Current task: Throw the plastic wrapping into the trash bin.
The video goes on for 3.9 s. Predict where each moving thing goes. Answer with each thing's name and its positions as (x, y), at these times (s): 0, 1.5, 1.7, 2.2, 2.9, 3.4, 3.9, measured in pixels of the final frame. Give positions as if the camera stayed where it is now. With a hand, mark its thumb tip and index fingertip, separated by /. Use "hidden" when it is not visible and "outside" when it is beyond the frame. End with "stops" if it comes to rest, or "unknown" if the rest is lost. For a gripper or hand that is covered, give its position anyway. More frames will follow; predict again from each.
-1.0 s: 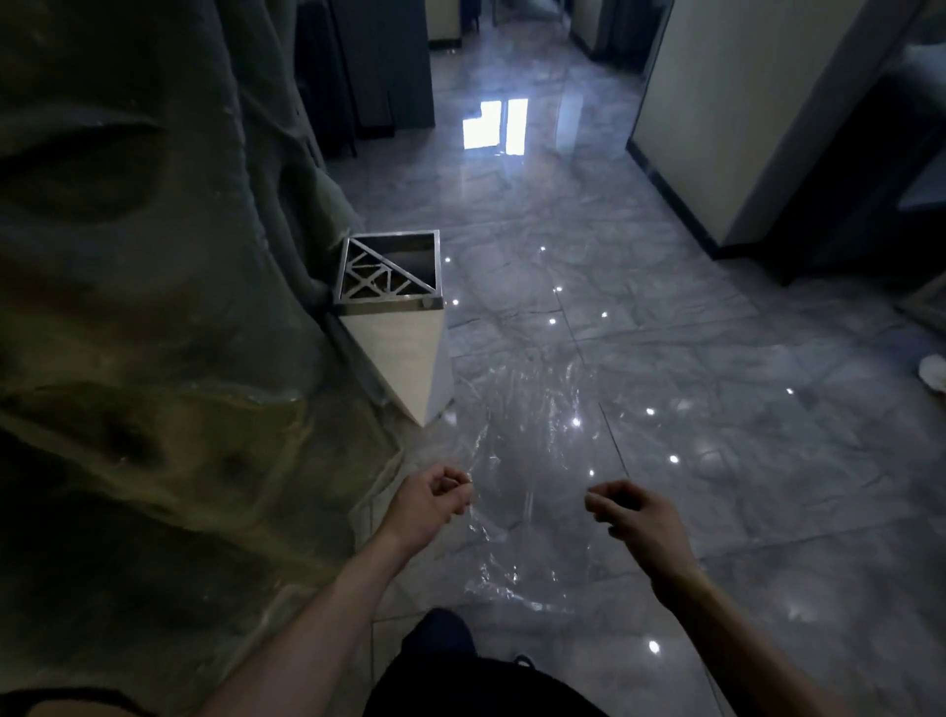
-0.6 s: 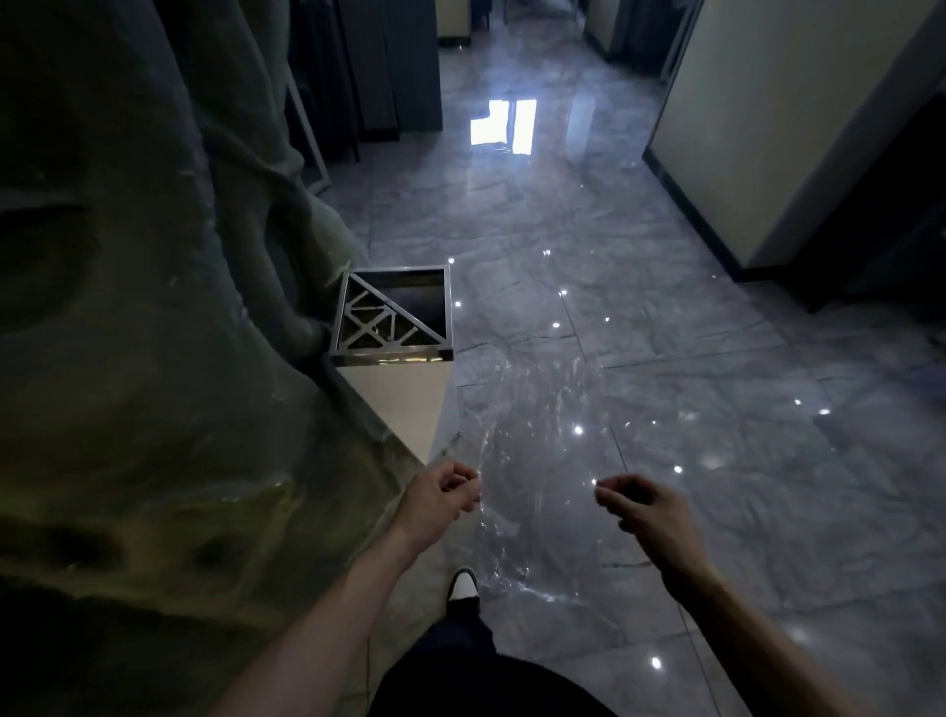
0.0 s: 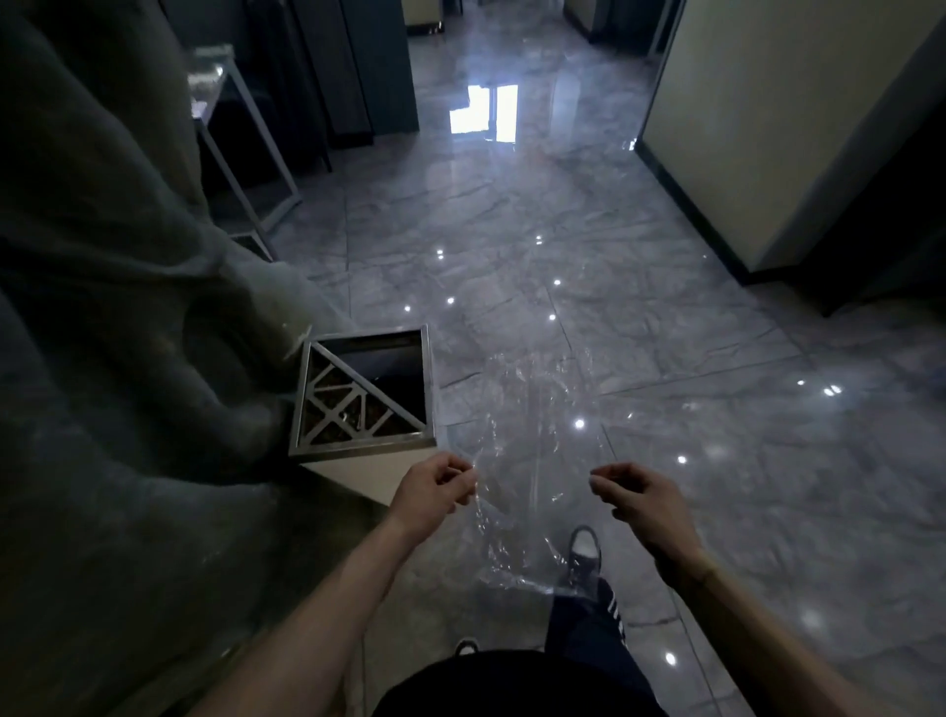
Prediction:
clear plastic wrapping: (532, 476) (444, 332) (439, 336) (444, 310) (435, 332) (425, 346) hidden
left hand: (474, 469)/(473, 472) (415, 364)/(418, 368) (419, 373)/(422, 375) (432, 334)/(434, 332) (411, 354)/(413, 365) (412, 369)/(415, 372) (413, 362)/(415, 367)
right hand: (594, 473)/(592, 467) (463, 304)/(442, 295) (444, 305)/(424, 300) (418, 278)/(403, 287) (413, 307)/(409, 315) (403, 323)/(404, 331) (399, 313)/(397, 320)

